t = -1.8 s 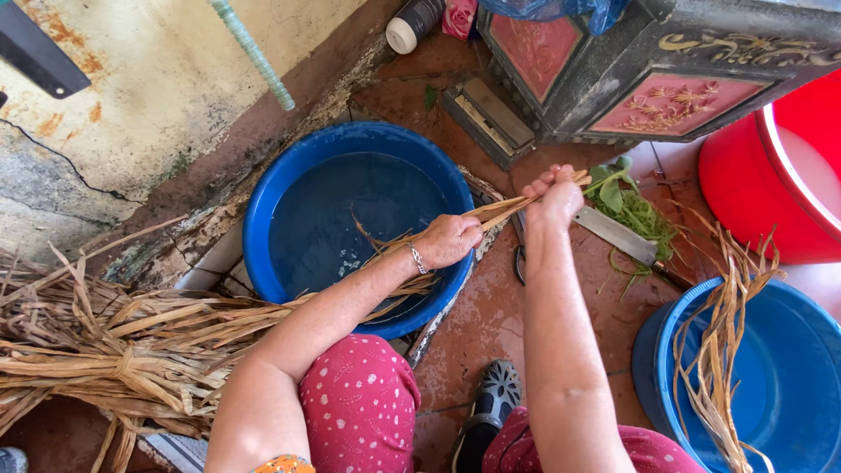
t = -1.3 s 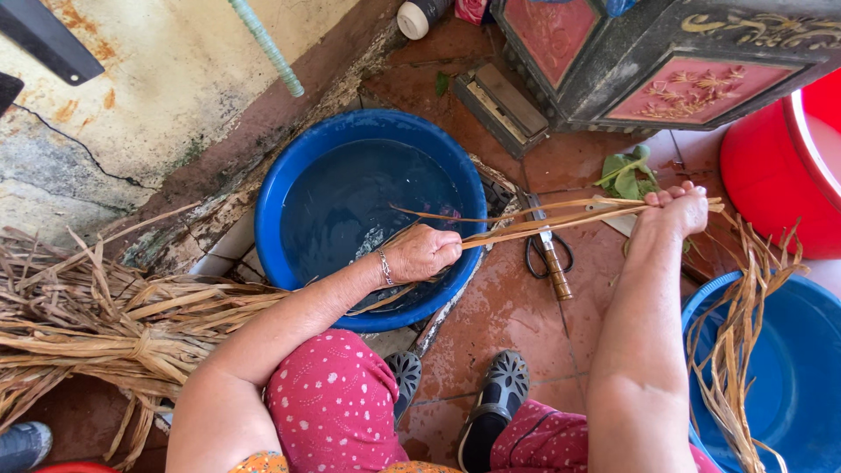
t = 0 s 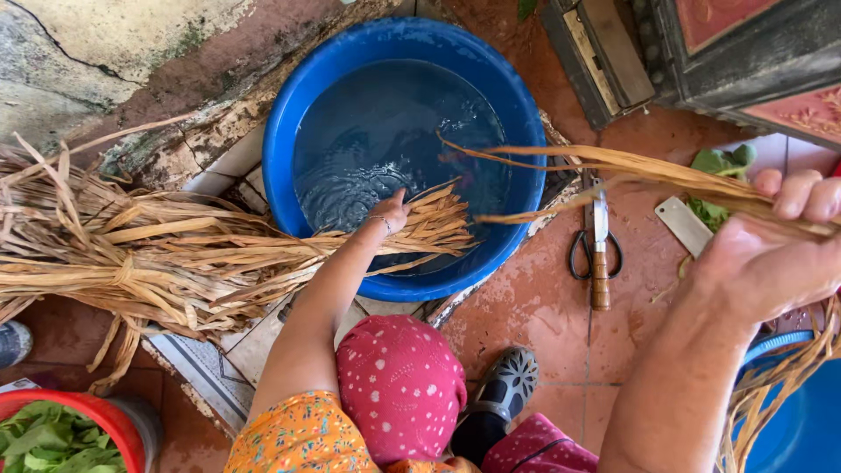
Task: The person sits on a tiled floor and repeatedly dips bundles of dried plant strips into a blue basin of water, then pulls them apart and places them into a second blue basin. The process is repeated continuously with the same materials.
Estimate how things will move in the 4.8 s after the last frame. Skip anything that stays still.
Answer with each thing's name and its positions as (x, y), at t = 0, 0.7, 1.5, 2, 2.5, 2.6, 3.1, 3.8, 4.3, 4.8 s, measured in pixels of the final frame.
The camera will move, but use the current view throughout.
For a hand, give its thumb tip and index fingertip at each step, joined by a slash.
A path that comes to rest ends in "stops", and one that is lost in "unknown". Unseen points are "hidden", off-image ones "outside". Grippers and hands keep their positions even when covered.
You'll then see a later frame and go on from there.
bunch of dried plant strips: (644, 168) (495, 214) (577, 192) (614, 213) (645, 211) (647, 199) (524, 203) (513, 219) (505, 215) (561, 227)
left hand: (410, 205)/(403, 188) (429, 197)/(434, 197) (560, 192)/(552, 205) (525, 244)/(508, 256) (440, 209)/(438, 218) (426, 191)/(428, 188) (422, 209)/(421, 197) (423, 179)/(419, 167) (456, 180)/(460, 170) (558, 185)/(553, 182)
right hand: outside/(816, 212) (517, 172)/(508, 160) (624, 163)/(599, 166) (749, 197)/(729, 191) (821, 234)/(792, 222) (832, 229)/(801, 214) (587, 174)/(591, 162) (551, 180)/(560, 170) (540, 177)/(536, 168) (604, 184)/(599, 182)

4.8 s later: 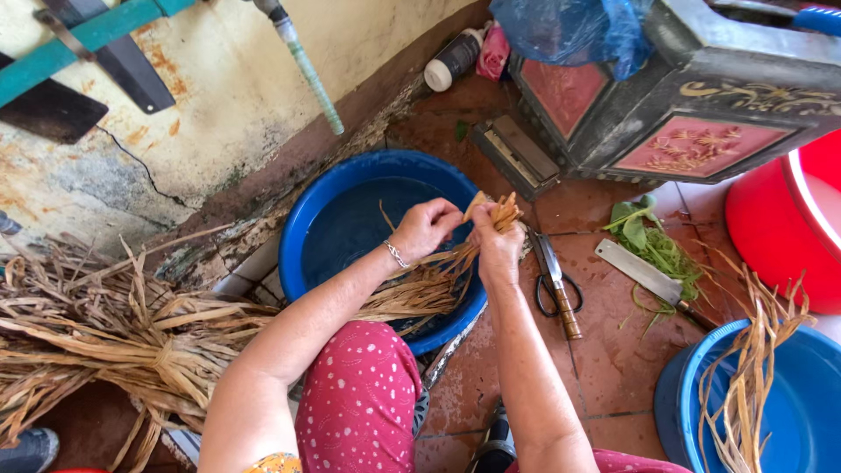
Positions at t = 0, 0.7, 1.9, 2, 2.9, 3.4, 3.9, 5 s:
bunch of dried plant strips: (470, 243) (497, 229) (559, 254) (564, 258) (511, 212) (411, 231) (378, 288) hidden
left hand: (460, 217)/(460, 218) (505, 213)/(505, 217) (474, 276)/(463, 283) (463, 278)/(453, 284) (488, 244)/(489, 207) (382, 228)/(374, 193) (379, 382)/(375, 339) (378, 319)/(372, 302)
right hand: (482, 206)/(481, 208) (520, 193)/(501, 194) (685, 237)/(676, 233) (698, 250)/(690, 242) (593, 156)/(578, 158) (472, 215)/(473, 213) (411, 322)/(415, 316) unknown

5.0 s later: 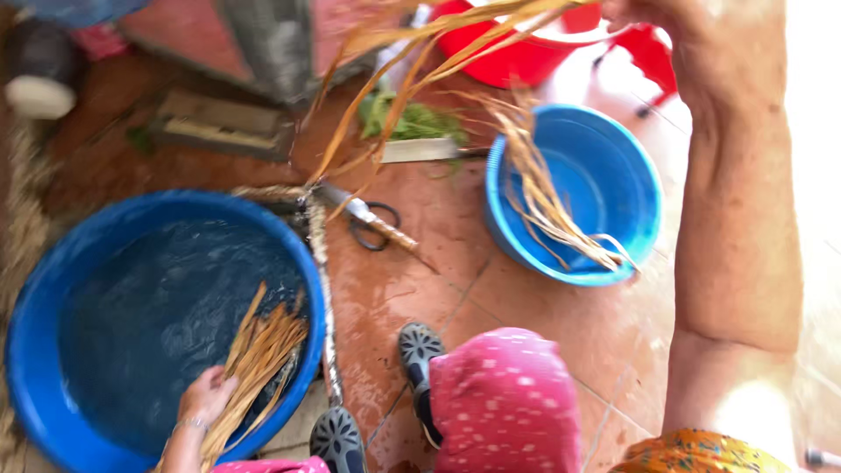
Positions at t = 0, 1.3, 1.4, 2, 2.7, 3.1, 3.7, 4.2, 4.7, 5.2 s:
bunch of dried plant strips: hidden hidden hidden (256, 317) (250, 286) (230, 240) (272, 239) (300, 239) (338, 228) (371, 234)
left hand: (242, 374)/(224, 362) (252, 388)/(242, 385) (246, 387)/(239, 385) (259, 352)/(239, 346) (238, 333)/(236, 328) (232, 243)/(248, 251) (262, 251)/(277, 262) (286, 263)/(296, 274) (292, 290)/(299, 299) (300, 323)/(299, 334)

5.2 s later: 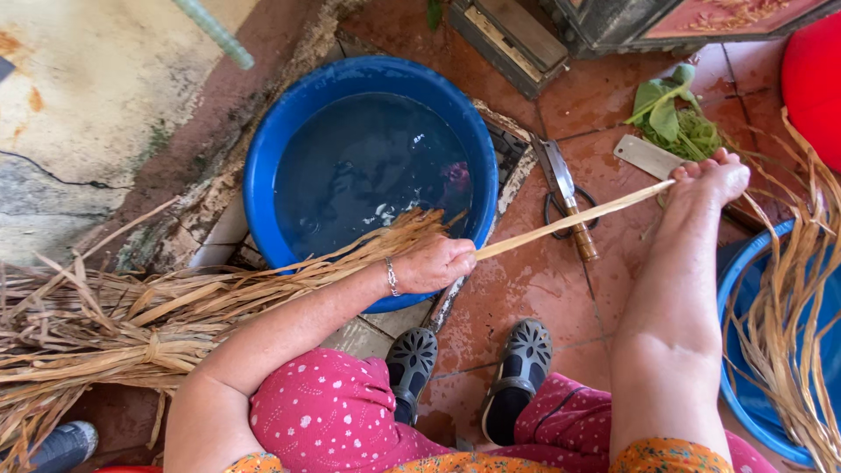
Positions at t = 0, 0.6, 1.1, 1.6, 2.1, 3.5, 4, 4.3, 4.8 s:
bunch of dried plant strips: (572, 221) (598, 247) (539, 188) (380, 176) (338, 213) (485, 175) (507, 183) (543, 184) (520, 153)
left hand: (474, 259)/(463, 265) (441, 277)/(433, 281) (360, 218)/(355, 226) (322, 230)/(321, 200) (344, 244)/(345, 245) (468, 183)/(470, 201) (449, 224)/(446, 240) (429, 236)/(422, 252) (356, 206)/(348, 185)
right hand: (728, 156)/(721, 154) (835, 195)/(807, 186) (773, 104)/(734, 109) (488, 156)/(484, 157) (428, 223)/(428, 223) (516, 133)/(505, 137) (628, 123)/(628, 125) (721, 132)/(718, 119) (662, 88)/(648, 84)

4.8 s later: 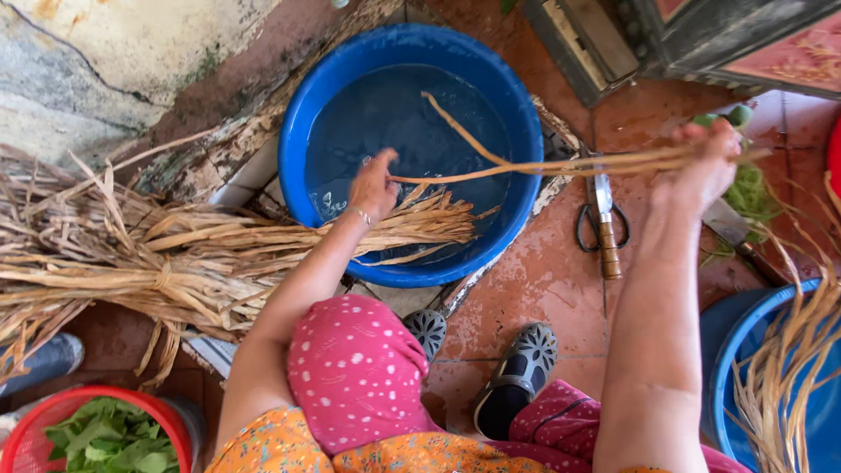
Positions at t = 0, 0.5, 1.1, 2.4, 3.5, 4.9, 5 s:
bunch of dried plant strips: (565, 167) (449, 152) (444, 162) (558, 158) (587, 153) (467, 151) (470, 169)
left hand: (395, 183)/(392, 160) (399, 223)/(398, 200) (428, 180)/(427, 180) (531, 181)/(524, 191) (440, 172)/(431, 184) (418, 185)/(422, 186) (432, 186)/(438, 187)
right hand: (726, 135)/(711, 127) (495, 162)/(494, 156) (492, 159)/(486, 164) (650, 115)/(643, 113) (761, 117)/(735, 112) (477, 162)/(478, 164) (492, 154)/(490, 155)

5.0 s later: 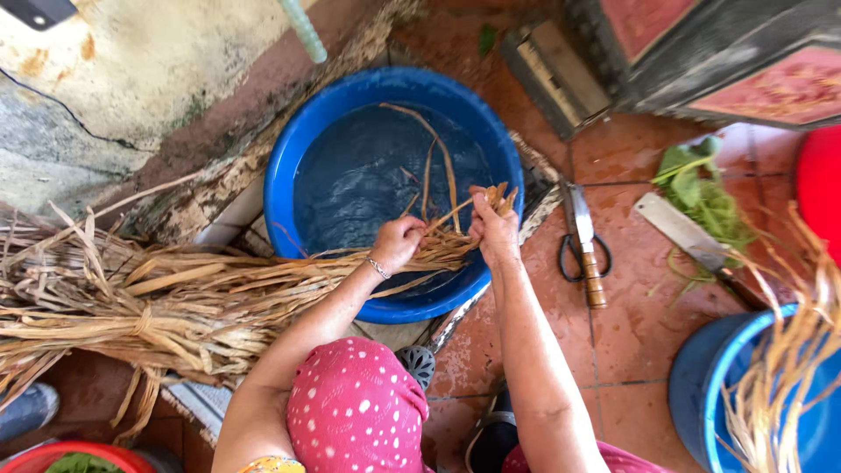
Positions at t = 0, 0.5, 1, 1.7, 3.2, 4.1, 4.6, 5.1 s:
bunch of dried plant strips: (457, 210) (513, 215) (548, 186) (593, 204) (569, 196) (440, 200) (483, 196) (525, 200)
left hand: (421, 226)/(427, 226) (521, 187)/(521, 187) (530, 195)/(528, 212) (498, 241)/(485, 259) (376, 206)/(373, 214) (391, 253)/(387, 254) (451, 188)/(454, 180) (551, 140)/(544, 159)
right hand: (477, 197)/(476, 197) (532, 175)/(518, 173) (585, 142)/(565, 153) (733, 159)/(718, 164) (765, 153)/(753, 148) (441, 244)/(447, 246) (500, 154)/(499, 147) (570, 119)/(547, 128)

